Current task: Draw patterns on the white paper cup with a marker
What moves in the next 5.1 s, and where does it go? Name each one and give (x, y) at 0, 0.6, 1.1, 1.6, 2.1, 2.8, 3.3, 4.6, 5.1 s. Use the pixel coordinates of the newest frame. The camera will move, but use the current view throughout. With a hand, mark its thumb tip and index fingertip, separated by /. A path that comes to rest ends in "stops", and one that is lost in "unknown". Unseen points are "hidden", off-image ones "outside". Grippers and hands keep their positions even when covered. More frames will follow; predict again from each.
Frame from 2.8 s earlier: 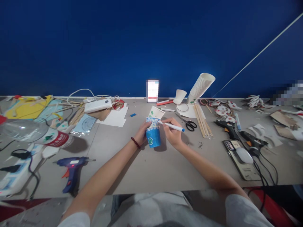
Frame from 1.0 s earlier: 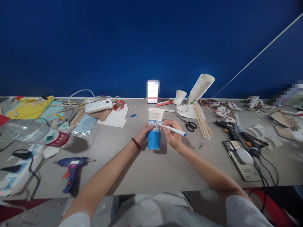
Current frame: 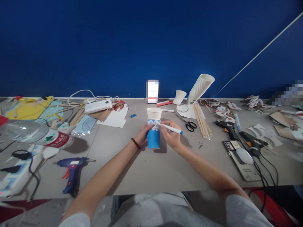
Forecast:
left hand: (154, 124)/(157, 122) (154, 123)/(157, 123) (154, 123)/(157, 122) (154, 123)/(156, 122) (154, 123)/(158, 122) (154, 123)/(157, 123) (154, 123)/(157, 123) (148, 120)/(155, 122) (148, 119)/(156, 123)

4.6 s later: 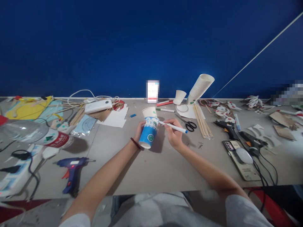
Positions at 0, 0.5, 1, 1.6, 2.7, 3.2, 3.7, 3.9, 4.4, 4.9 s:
white marker with blue end: (175, 127) (173, 128) (169, 129) (167, 129) (169, 129) stops
right hand: (166, 123)/(164, 124) (163, 125)/(161, 125) (159, 126)/(157, 126) (159, 126)/(156, 126) (160, 128)/(158, 129) (160, 128)/(158, 129) (160, 126)/(157, 125) (160, 126)/(157, 125) (161, 128)/(158, 129) (161, 125)/(159, 125)

